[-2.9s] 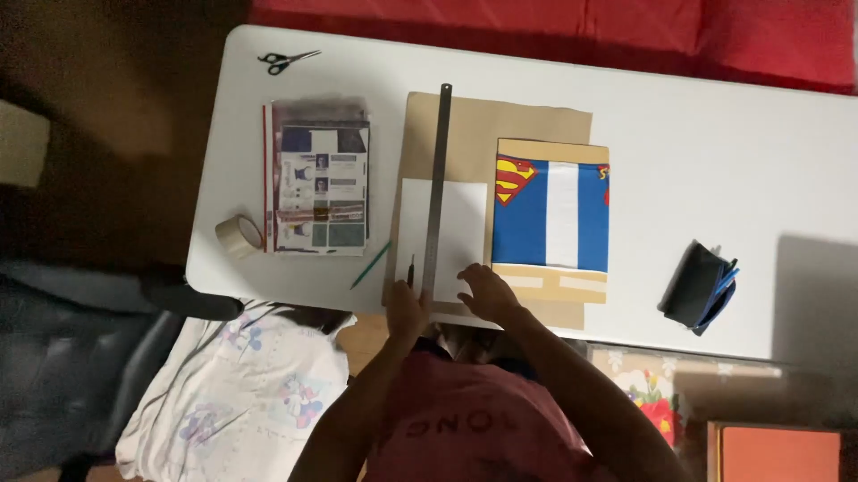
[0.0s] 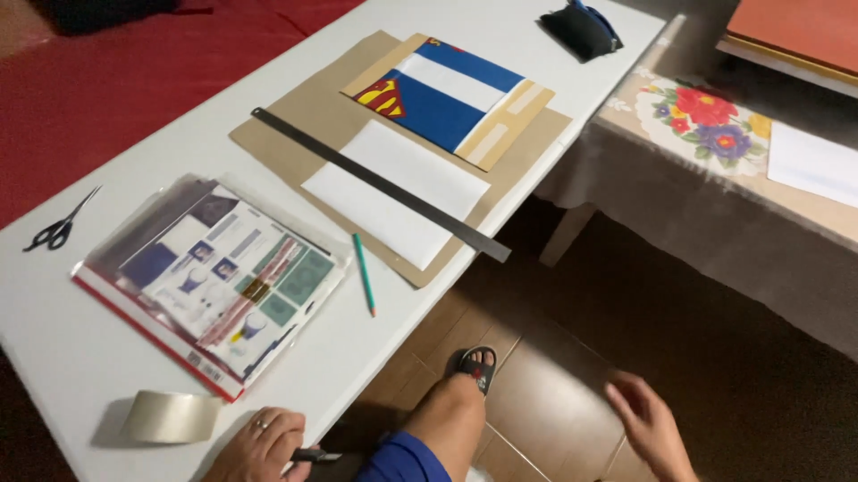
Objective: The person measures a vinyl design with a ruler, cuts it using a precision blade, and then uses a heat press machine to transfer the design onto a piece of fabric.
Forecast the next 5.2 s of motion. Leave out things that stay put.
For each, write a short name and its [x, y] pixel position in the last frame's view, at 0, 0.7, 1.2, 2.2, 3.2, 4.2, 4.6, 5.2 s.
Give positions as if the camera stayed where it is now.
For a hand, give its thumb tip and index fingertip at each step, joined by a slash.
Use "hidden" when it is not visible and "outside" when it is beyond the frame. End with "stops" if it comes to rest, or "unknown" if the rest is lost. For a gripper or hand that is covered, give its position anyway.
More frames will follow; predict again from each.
black and red utility knife: [308, 455] hidden hidden [315, 438] [310, 433] [420, 307] [394, 314] [378, 312]
long metal ruler: [379, 183] [379, 183] [379, 183] [379, 183] [379, 183] [379, 183] [412, 185] [414, 180]
green pencil: [365, 273] [365, 273] [365, 273] [365, 273] [365, 273] [365, 273] [385, 273] [367, 282]
left hand: [307, 465]/[298, 445] [297, 447]/[301, 453] unknown
right hand: [609, 390]/[607, 377] [549, 206]/[542, 205] [553, 206]/[546, 210] [551, 207]/[550, 221] [562, 211]/[557, 221] [491, 201]/[496, 194] [442, 215]/[395, 177] [455, 216]/[405, 182]

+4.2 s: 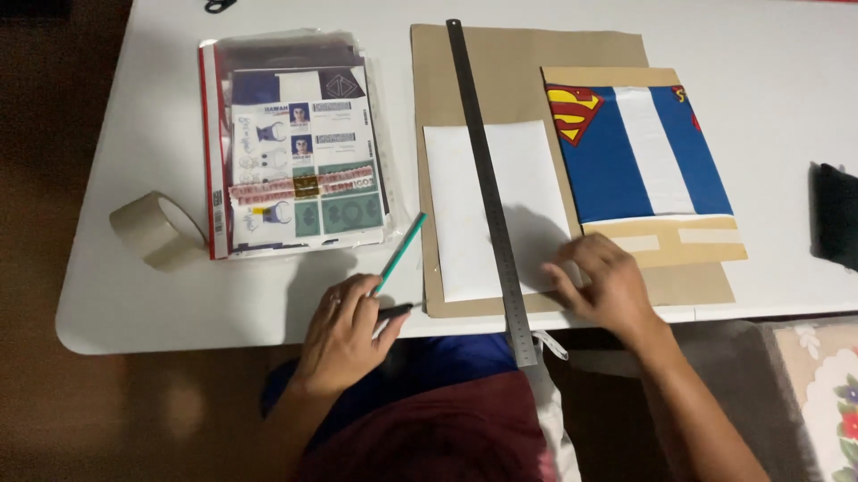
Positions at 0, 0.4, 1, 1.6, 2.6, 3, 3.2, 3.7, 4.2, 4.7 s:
black and red utility knife: [390, 312] [372, 292] [359, 280] [351, 267] [347, 269] [346, 270] [346, 272] [344, 272] [345, 265] [436, 154]
green pencil: [399, 252] [394, 251] [370, 245] [367, 259] stops
left hand: [406, 317]/[374, 307] [370, 292]/[368, 280] [356, 281]/[355, 272] [357, 265]/[350, 268] [353, 269]/[349, 272] [352, 269]/[346, 273] [353, 270]/[344, 273] [352, 269]/[344, 272] [365, 258]/[352, 260] [443, 174]/[442, 197]
right hand: [546, 270]/[557, 267] [488, 241]/[476, 168] [500, 252]/[479, 181] [519, 269]/[487, 183] [511, 268]/[487, 181] stops

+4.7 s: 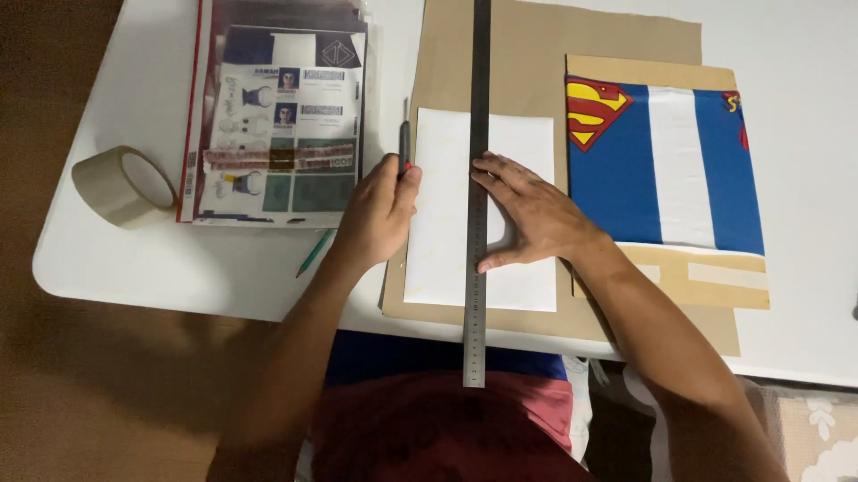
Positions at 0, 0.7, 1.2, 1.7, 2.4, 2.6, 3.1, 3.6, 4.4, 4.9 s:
black and red utility knife: [405, 145] [429, 114] [462, 109] [441, 103] [468, 131] [466, 132] [466, 133] [468, 132] [466, 144] [463, 168]
left hand: [408, 169]/[409, 192] [433, 133]/[426, 145] [457, 126]/[454, 138] [446, 114]/[442, 110] [472, 158]/[464, 132] [471, 156]/[462, 131] [472, 152]/[465, 140] [476, 155]/[470, 154] [474, 168]/[473, 180] [485, 205]/[458, 178]
right hand: [477, 276]/[473, 177] [477, 275]/[473, 178] [477, 274]/[471, 178] [472, 259]/[470, 178] [476, 247]/[479, 167] [478, 247]/[481, 169] [477, 250]/[483, 171] [477, 249]/[484, 168] [476, 246]/[478, 166] [479, 243]/[475, 165]

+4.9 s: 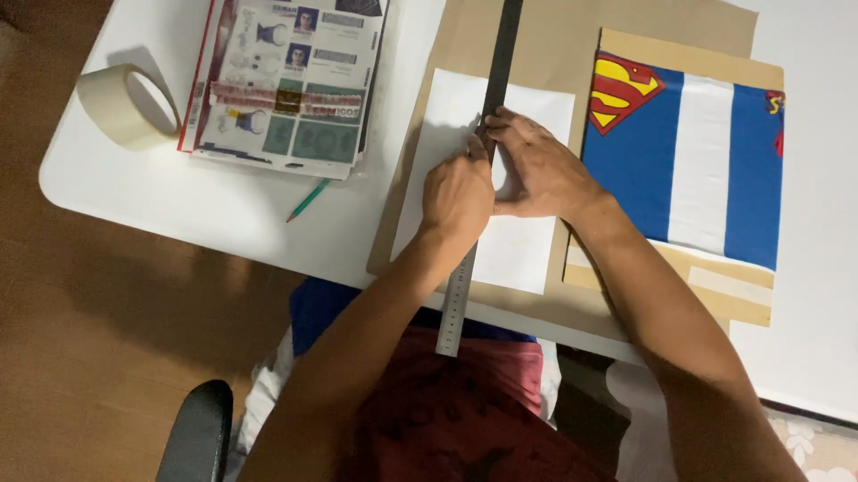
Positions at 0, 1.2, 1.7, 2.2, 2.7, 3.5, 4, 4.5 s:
black and red utility knife: [475, 139] [441, 288] [436, 305] [375, 212] [380, 178] [422, 82] [422, 66] [435, 45]
left hand: [491, 181]/[468, 149] [425, 350]/[438, 295] [421, 360]/[429, 309] [380, 232]/[383, 247] [435, 204]/[396, 205] [439, 127]/[425, 116] [449, 110]/[428, 100] [461, 87]/[435, 75]

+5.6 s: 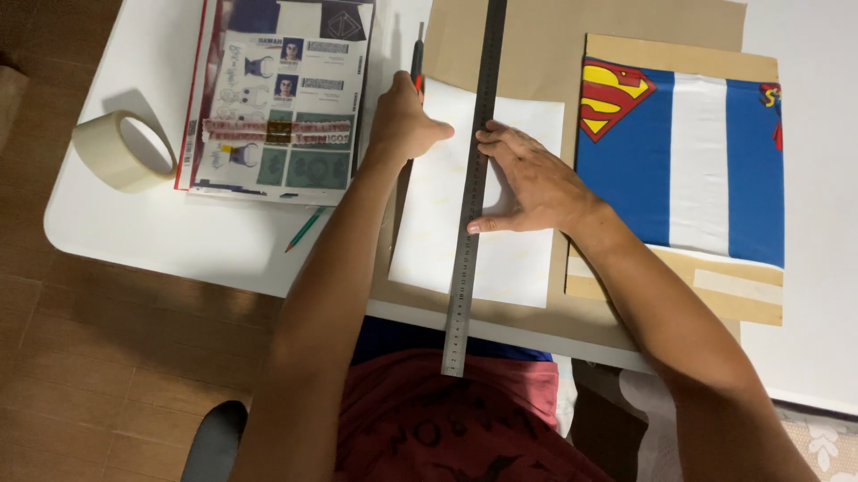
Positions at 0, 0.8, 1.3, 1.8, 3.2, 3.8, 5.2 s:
black and red utility knife: [417, 67] [462, 88] [468, 97] [467, 114] [404, 128] [401, 90] [417, 48]
left hand: [450, 132]/[417, 100] [464, 126]/[463, 74] [469, 126]/[468, 118] [469, 147]/[468, 138] [426, 146]/[404, 159] [430, 143]/[409, 137] [439, 99]/[422, 92]

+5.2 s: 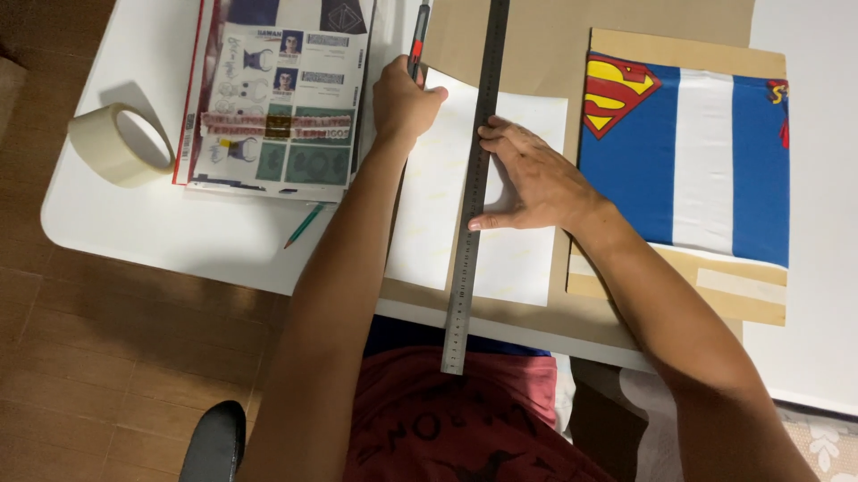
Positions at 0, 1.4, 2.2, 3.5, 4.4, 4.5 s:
black and red utility knife: [418, 40] [419, 29] [473, 94] [416, 77] [416, 31] [425, 27]
left hand: [441, 93]/[423, 86] [450, 85]/[425, 73] [470, 113]/[462, 121] [438, 99]/[410, 109] [455, 71]/[424, 70] [457, 81]/[428, 69]

